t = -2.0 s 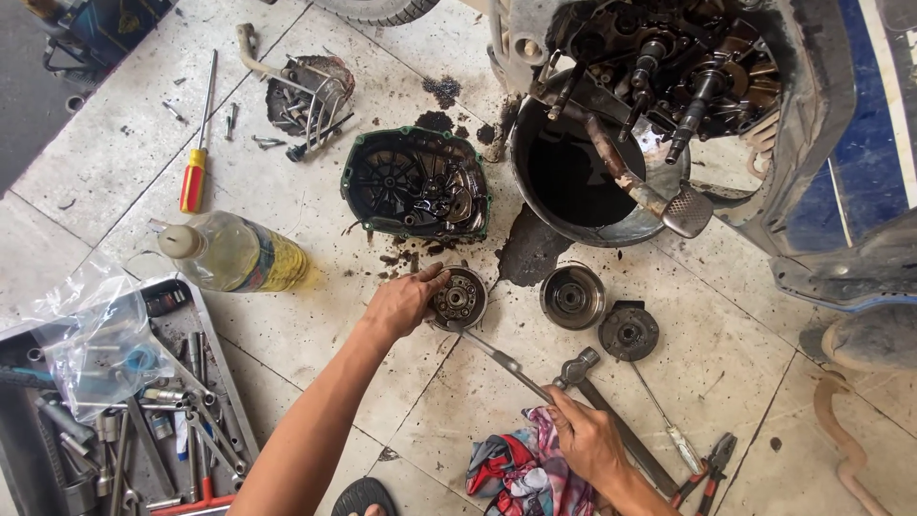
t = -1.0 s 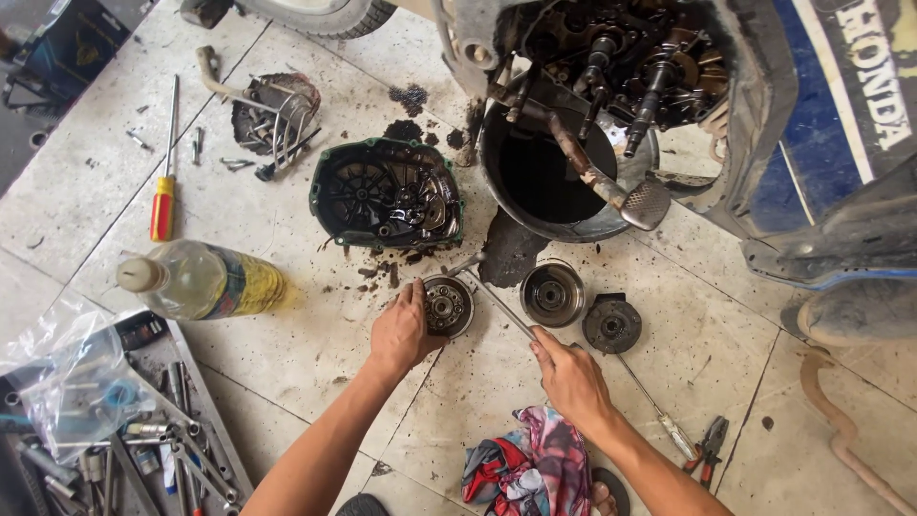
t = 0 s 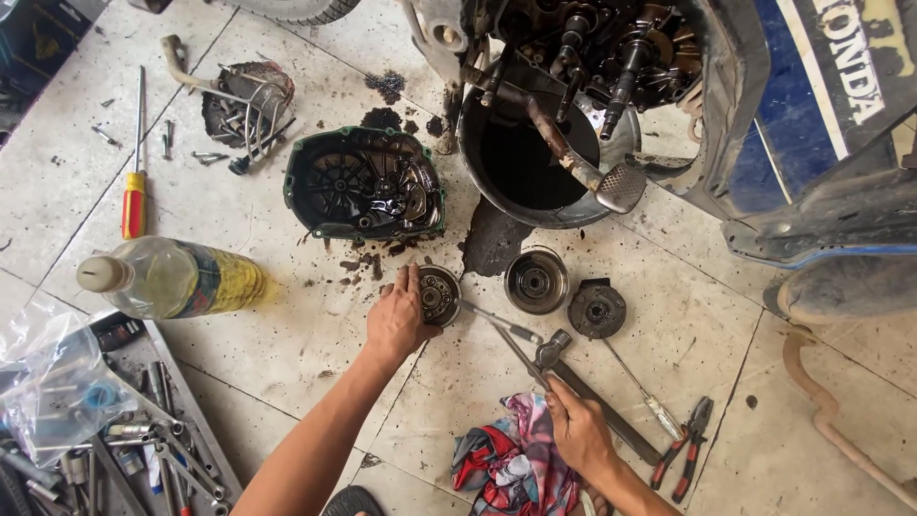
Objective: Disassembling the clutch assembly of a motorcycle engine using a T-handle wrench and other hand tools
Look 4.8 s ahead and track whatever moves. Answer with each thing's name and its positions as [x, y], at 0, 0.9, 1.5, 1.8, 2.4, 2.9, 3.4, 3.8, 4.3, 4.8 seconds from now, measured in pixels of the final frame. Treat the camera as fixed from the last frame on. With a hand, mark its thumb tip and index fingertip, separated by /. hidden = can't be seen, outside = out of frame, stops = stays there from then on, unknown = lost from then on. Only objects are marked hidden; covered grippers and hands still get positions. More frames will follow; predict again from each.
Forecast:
metal T-handle wrench: [524, 358] [508, 338] [512, 330] [501, 325] [505, 341] [509, 365] [511, 366] [513, 362] [503, 363] [515, 368]
left hand: [439, 332]/[409, 262] [436, 338]/[419, 262] [433, 326]/[411, 263] [435, 334]/[413, 265] [429, 336]/[412, 265] [427, 335]/[412, 265] [423, 338]/[427, 269] [422, 343]/[429, 271] [420, 341]/[432, 272] [401, 322]/[435, 277]
right hand: [550, 397]/[543, 377] [537, 375]/[537, 356] [536, 367]/[536, 346] [526, 361]/[527, 344] [534, 379]/[532, 361] [539, 402]/[536, 376] [535, 401]/[534, 378] [534, 391]/[532, 366] [528, 393]/[526, 374] [540, 404]/[542, 383]

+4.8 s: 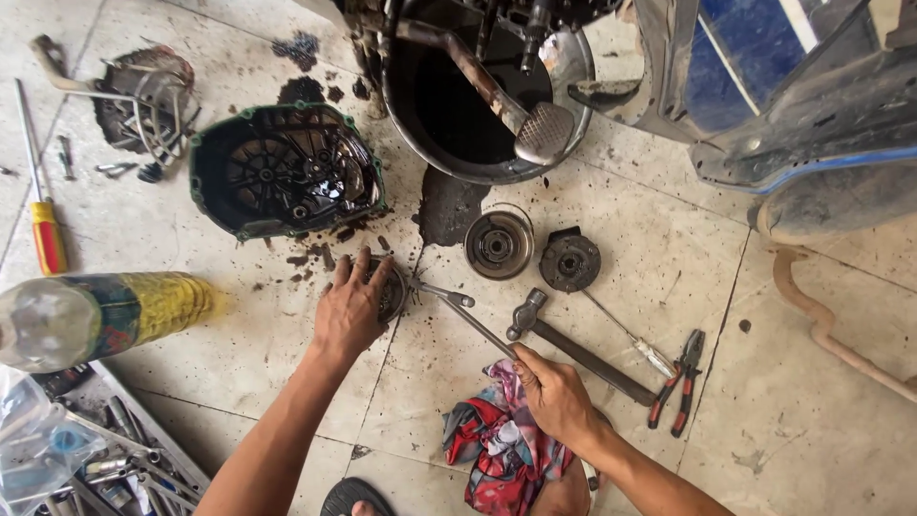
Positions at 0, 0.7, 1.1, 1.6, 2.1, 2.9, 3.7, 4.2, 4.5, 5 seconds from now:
metal T-handle wrench: [487, 335] [492, 338] [470, 339] [463, 335] [468, 318] [490, 316] [534, 329] [580, 343] [581, 379] [613, 390]
round clutch assembly: [381, 288] [375, 290] [373, 285] [367, 284] [366, 281] [359, 282] [364, 285] [365, 289] [369, 285] [359, 309]
left hand: [362, 308]/[389, 254] [352, 309]/[390, 253] [382, 320]/[373, 245] [371, 314]/[369, 245] [366, 314]/[372, 246] [372, 325]/[354, 255] [388, 314]/[326, 249] [386, 336]/[357, 253] [387, 321]/[354, 241] [358, 351]/[366, 267]
right hand: [518, 368]/[518, 346] [519, 371]/[515, 350] [506, 369]/[499, 346] [497, 365]/[492, 340] [505, 356]/[502, 334] [533, 364]/[525, 337] unknown

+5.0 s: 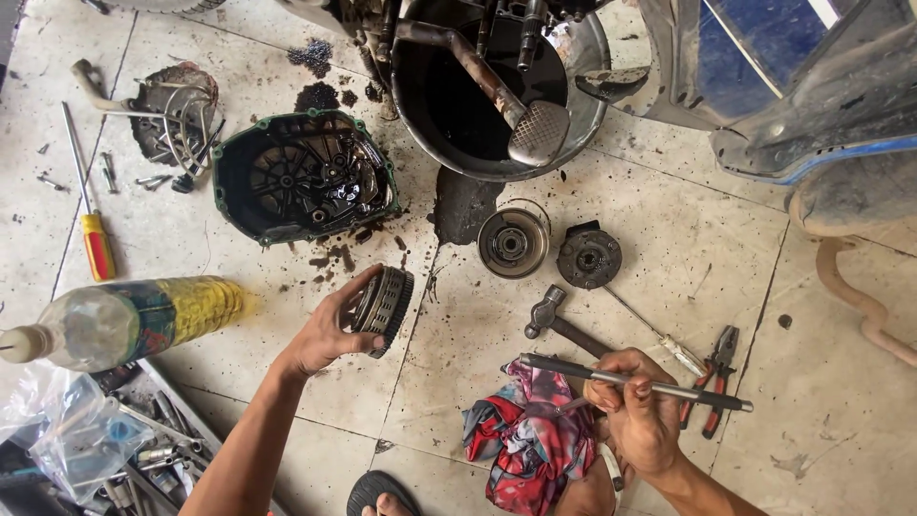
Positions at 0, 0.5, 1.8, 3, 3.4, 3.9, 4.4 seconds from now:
metal T-handle wrench: [625, 383] [608, 357] [460, 280] [467, 299] [432, 311] [451, 311] [466, 290]
round clutch assembly: [378, 308] [421, 301] [438, 293] stops
left hand: [377, 348]/[383, 268] [422, 347]/[426, 259] [446, 326]/[441, 270] [440, 330]/[446, 274] [443, 326]/[441, 272] [439, 324]/[444, 273] [439, 322]/[448, 270]
right hand: [637, 382]/[598, 378] [618, 359]/[590, 358] [450, 284]/[466, 303] [499, 297]/[453, 282] [457, 320]/[417, 272] [481, 331]/[456, 303] [518, 298]/[473, 282]

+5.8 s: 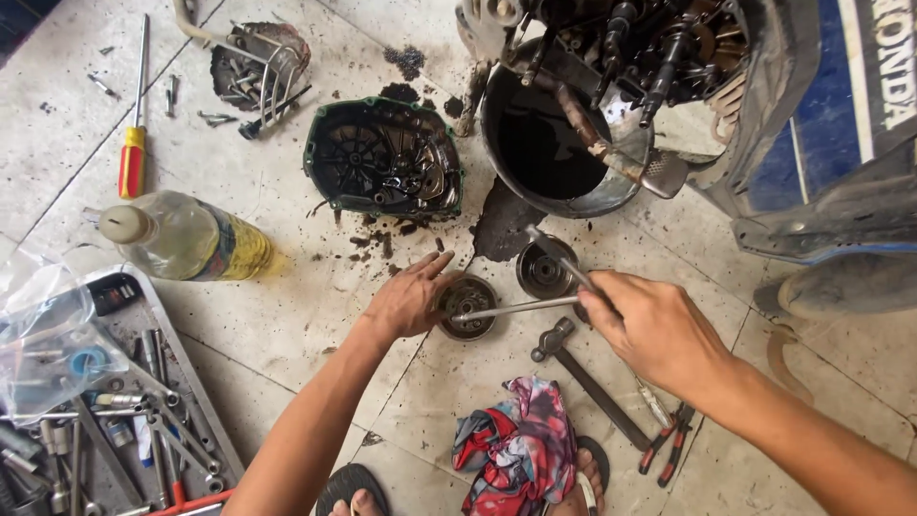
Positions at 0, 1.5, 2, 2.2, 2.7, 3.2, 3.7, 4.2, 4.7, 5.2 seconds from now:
metal T-handle wrench: [559, 301] [558, 334] [546, 317] [581, 282] [502, 307] [473, 336] [579, 355] [581, 349] [530, 313] [528, 314]
round clutch assembly: [466, 307] [469, 300] [469, 299] [467, 296] [471, 292] [469, 295] [470, 298] [472, 293] [470, 286] [468, 285]
left hand: [441, 315]/[460, 274] [458, 344]/[480, 283] [459, 339]/[480, 283] [458, 333]/[477, 282] [463, 332]/[480, 282] [459, 334]/[480, 281] [463, 345]/[484, 278] [466, 332]/[484, 276] [464, 328]/[484, 268] [462, 325]/[482, 267]
right hand: [584, 300]/[586, 288] [591, 358]/[542, 318] [600, 360]/[555, 333] [568, 287]/[580, 235] [575, 344]/[549, 296] [480, 339]/[478, 333] [621, 386]/[613, 367] [624, 367]/[610, 353] [549, 327]/[524, 277] [584, 320]/[532, 305]

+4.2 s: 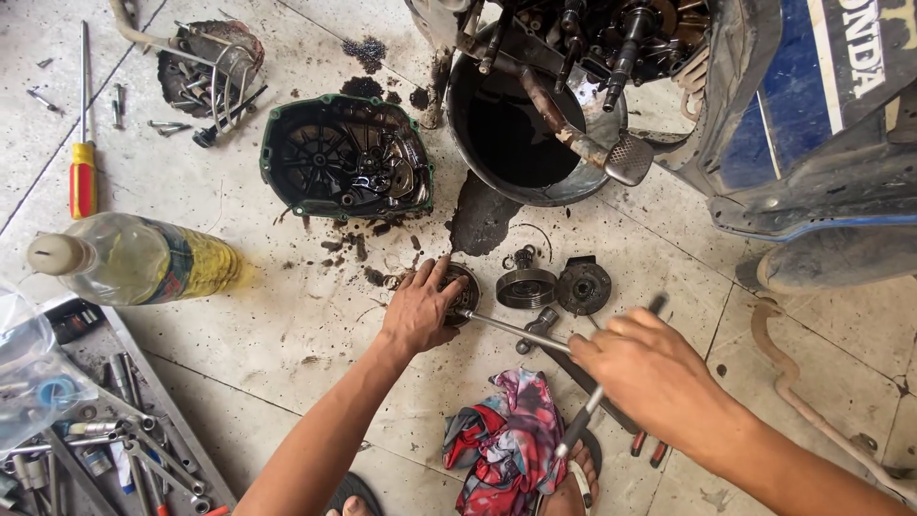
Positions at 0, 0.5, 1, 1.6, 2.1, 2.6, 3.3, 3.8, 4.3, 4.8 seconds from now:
metal T-handle wrench: [562, 347] [503, 318] [502, 319] [522, 314] [512, 314] [517, 310] [499, 309] [527, 321] [540, 295] [540, 283]
right hand: [605, 361]/[590, 349] [523, 331]/[493, 282] [559, 321]/[505, 309] [562, 326]/[516, 310] [524, 309]/[507, 248] [541, 309]/[543, 294] [532, 322]/[506, 299] [528, 326]/[533, 317] [555, 306]/[552, 293] [573, 271]/[522, 270]

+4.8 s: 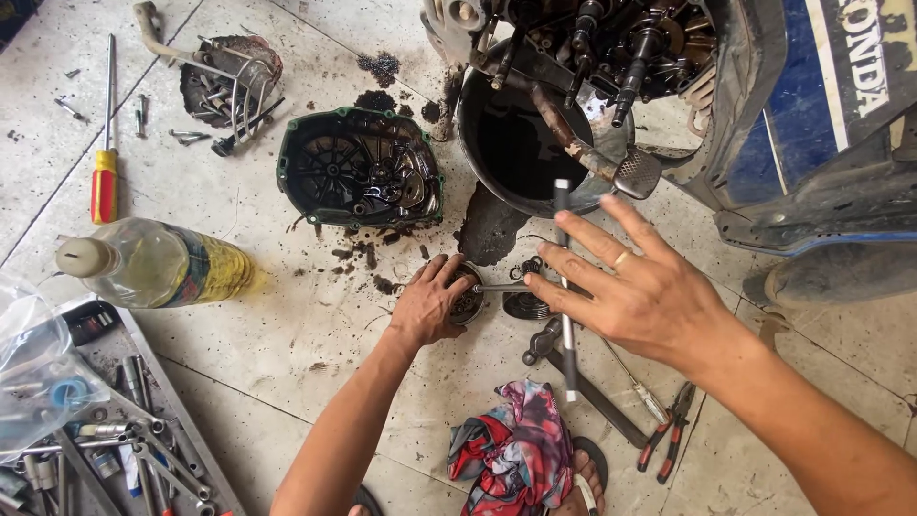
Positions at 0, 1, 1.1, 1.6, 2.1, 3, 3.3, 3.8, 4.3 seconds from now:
metal T-handle wrench: [552, 288] [533, 282] [532, 271] [533, 278] [519, 275] [515, 247] [501, 241] [498, 247] [488, 255]
left hand: [456, 335]/[471, 277] [454, 333]/[469, 279] [455, 334]/[469, 279] [453, 333]/[469, 278] [454, 331]/[464, 281] [441, 329]/[437, 258] stops
right hand: [584, 278]/[535, 275] [506, 283]/[510, 279] [496, 281]/[509, 271] [490, 287]/[504, 277] [526, 271]/[513, 241] [556, 241]/[516, 231] [536, 226]/[492, 232] [478, 264]/[478, 259] [485, 263]/[480, 250]

